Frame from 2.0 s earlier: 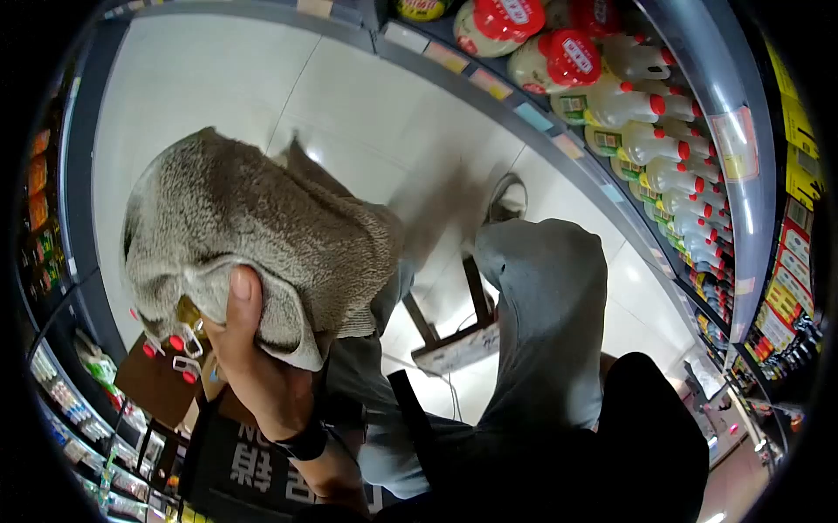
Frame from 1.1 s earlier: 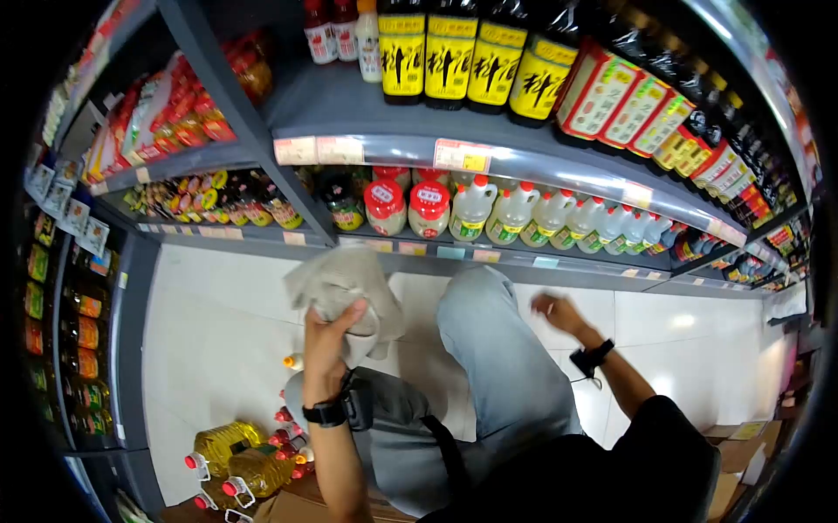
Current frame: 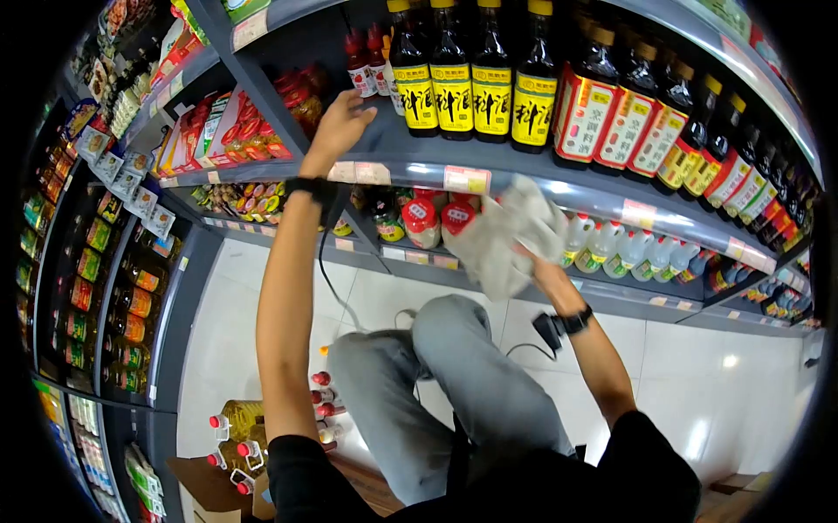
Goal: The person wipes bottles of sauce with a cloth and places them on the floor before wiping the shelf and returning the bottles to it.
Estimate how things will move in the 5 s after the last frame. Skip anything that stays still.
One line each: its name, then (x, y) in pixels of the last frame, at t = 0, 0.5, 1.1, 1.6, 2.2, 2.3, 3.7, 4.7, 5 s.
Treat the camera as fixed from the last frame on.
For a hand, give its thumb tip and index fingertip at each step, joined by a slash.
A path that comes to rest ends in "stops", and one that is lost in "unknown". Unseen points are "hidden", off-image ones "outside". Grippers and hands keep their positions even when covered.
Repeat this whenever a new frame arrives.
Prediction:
gray cleaning cloth: (511, 235) (628, 288) (460, 151) (351, 203) (346, 197) (347, 199) (372, 285) (373, 246) (379, 283)
white sauce bottle with orange cap: (395, 85) (385, 90) (340, 203) (331, 251) (328, 235) (330, 237) (319, 281) (312, 261) (329, 280)
left hand: (375, 107)/(363, 87) (391, 94)/(368, 77) (363, 222)/(320, 203) (357, 256)/(323, 233) (354, 241)/(319, 218) (351, 242)/(319, 220) (280, 231)/(307, 237) (280, 239)/(294, 239) (338, 270)/(333, 267)
right hand: (515, 234)/(522, 209) (643, 290)/(638, 271) (467, 124)/(455, 107) (330, 208)/(332, 180) (320, 198)/(326, 173) (322, 208)/(328, 177) (363, 287)/(351, 282) (363, 220)/(347, 225) (354, 242)/(346, 245)

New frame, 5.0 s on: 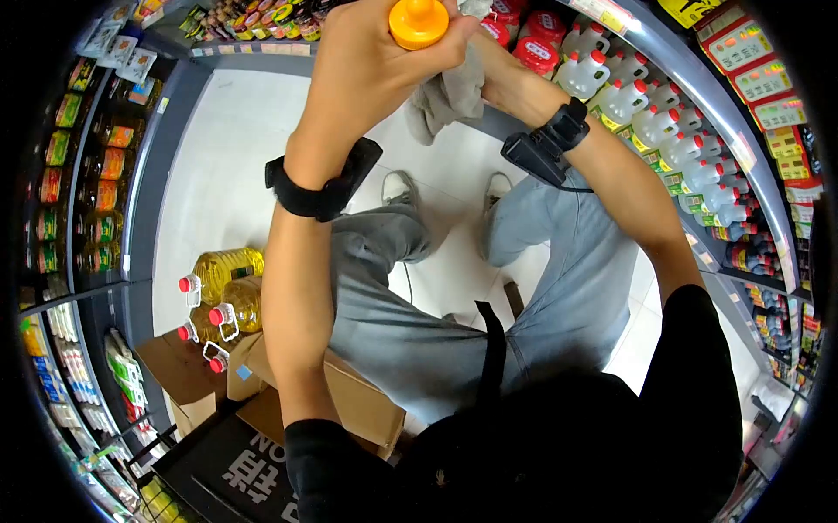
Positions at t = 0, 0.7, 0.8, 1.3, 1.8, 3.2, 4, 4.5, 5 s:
gray cleaning cloth: (449, 89) (435, 60) (431, 66) (440, 72) (465, 18) (477, 10) outside outside (605, 9)
white sauce bottle with orange cap: (426, 26) (326, 228) (338, 230) (342, 211) (343, 193) (343, 193) hidden hidden hidden
red sauce squeeze bottle: hidden hidden hidden hidden hidden hidden outside (650, 34) (613, 17)
left hand: (449, 16)/(439, 8) (308, 206)/(314, 206) (325, 210)/(328, 210) (345, 198)/(337, 201) (355, 195)/(335, 187) outside (581, 10)/outside (596, 41)/(590, 29) (570, 42)/outside
right hand: (427, 24)/(409, 29) outside/(415, 1) outside/(414, 3) (433, 2)/(418, 7) (457, 4)/(441, 6) (495, 37)/(498, 30) outside outside outside

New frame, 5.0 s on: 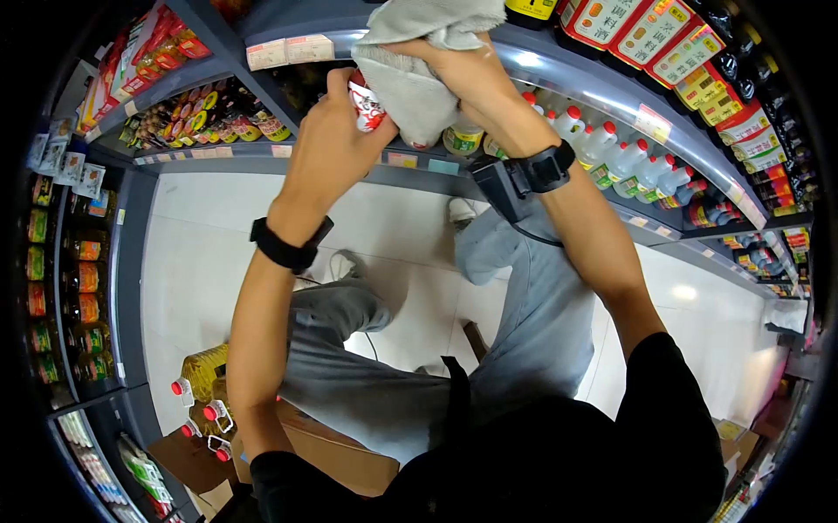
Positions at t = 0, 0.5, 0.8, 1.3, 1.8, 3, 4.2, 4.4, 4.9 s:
gray cleaning cloth: (422, 59) (430, 40) (469, 25) (430, 58) (408, 87) (388, 152) (414, 120) (438, 114) (436, 143)
red sauce squeeze bottle: (369, 105) (375, 90) (368, 69) (383, 108) (309, 50) (315, 99) (285, 114) (124, 154) (302, 385)
left hand: (396, 114)/(363, 76) (402, 103)/(365, 57) (379, 69)/(372, 39) (406, 109)/(372, 69) (335, 43)/(325, 14) (346, 72)/(345, 64) (210, 54)/(248, 49) (64, 151)/(83, 122) (295, 372)/(293, 367)
right hand: (389, 38)/(406, 4) (397, 42)/(413, 10) (439, 21)/(431, 2) (400, 58)/(406, 27) (378, 96)/(375, 60) (363, 188)/(349, 134) (395, 112)/(385, 83) (428, 57)/(413, 54) (423, 74)/(404, 69)

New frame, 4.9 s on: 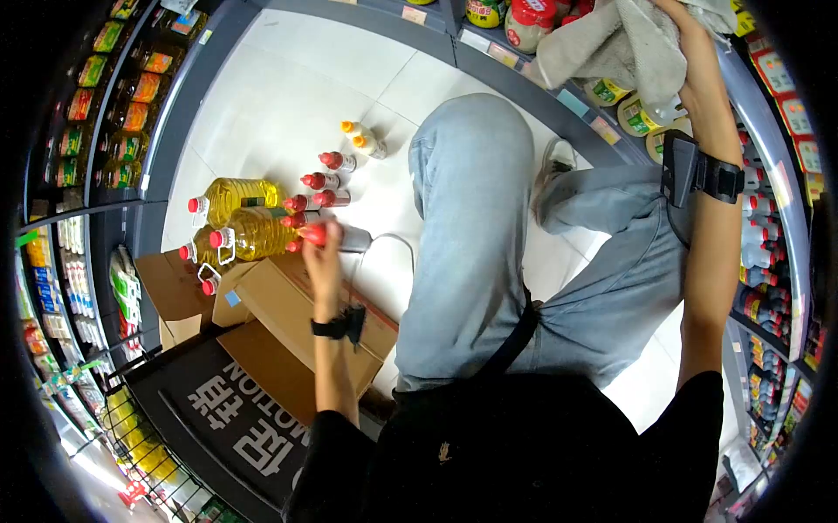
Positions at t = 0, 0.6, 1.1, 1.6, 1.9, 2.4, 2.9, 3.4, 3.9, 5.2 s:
gray cleaning cloth: (626, 52) (616, 41) (616, 19) (630, 6) (638, 2) outside (700, 5) (694, 5) (681, 2) (650, 17)
red sauce squeeze bottle: (334, 237) (356, 184) (350, 177) stops
red sauce squeeze bottle: hidden hidden hidden hidden hidden hidden hidden (627, 11) outside outside
left hand: (332, 220)/(332, 215) (361, 175)/(347, 170) (355, 173)/(337, 164) (384, 22)/(375, 9) unknown
right hand: outside (636, 4)/outside (612, 16)/(601, 16) outside outside outside outside outside outside (623, 15)/outside

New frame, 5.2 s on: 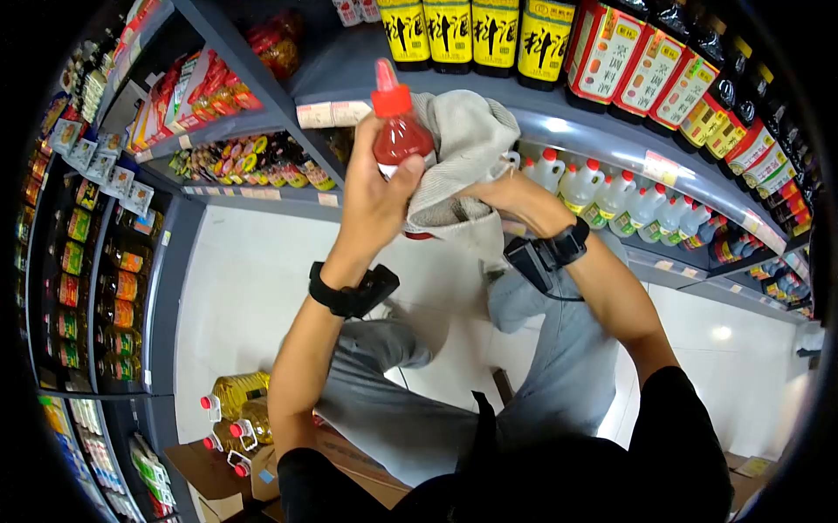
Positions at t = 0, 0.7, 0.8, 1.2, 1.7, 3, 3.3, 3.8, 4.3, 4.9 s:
gray cleaning cloth: (461, 163) (436, 215) (432, 196) (418, 180) (464, 166) (468, 179) (473, 181) (458, 192) stops
red sauce squeeze bottle: (403, 150) (367, 195) (373, 181) (354, 178) (406, 176) (346, 372) (345, 350) (341, 354) (343, 338) (339, 341)
left hand: (424, 149)/(403, 110) (356, 129)/(369, 136) (399, 143)/(388, 146) (327, 131)/(347, 136) (421, 163)/(410, 138) (351, 357)/(348, 356) (355, 344)/(345, 342) (354, 346)/(344, 344) (354, 329)/(342, 328) (342, 344)/(333, 343)
right hand: (436, 189)/(430, 145) (420, 233)/(406, 195) (413, 228)/(406, 175) (404, 209)/(423, 126) (452, 135)/(434, 138) (471, 147)/(457, 136) (470, 151)/(455, 141) (454, 161)/(441, 152) (457, 156)/(443, 150) (448, 172)/(445, 155)

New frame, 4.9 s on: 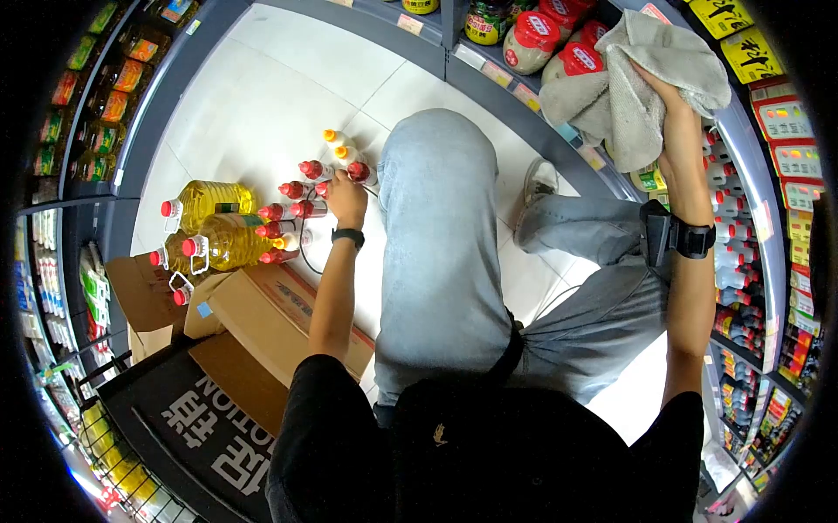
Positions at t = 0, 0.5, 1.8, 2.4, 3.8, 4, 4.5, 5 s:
gray cleaning cloth: (635, 85) (644, 90) (680, 85) (706, 81) (740, 84) (724, 80) (711, 65) (704, 68)
white sauce bottle with orange cap: hidden hidden hidden hidden (682, 51) (668, 77) (659, 57) (659, 67)
left hand: (352, 180)/(342, 175) (320, 206)/(297, 207) (384, 183)/(384, 183) unknown
right hand: (644, 64)/(637, 48) (651, 64)/(647, 42) (670, 65)/(678, 46) (703, 57)/(706, 44) (723, 66)/(731, 48) (711, 55)/(718, 42) (688, 41)/(696, 32) (682, 37)/(691, 32)

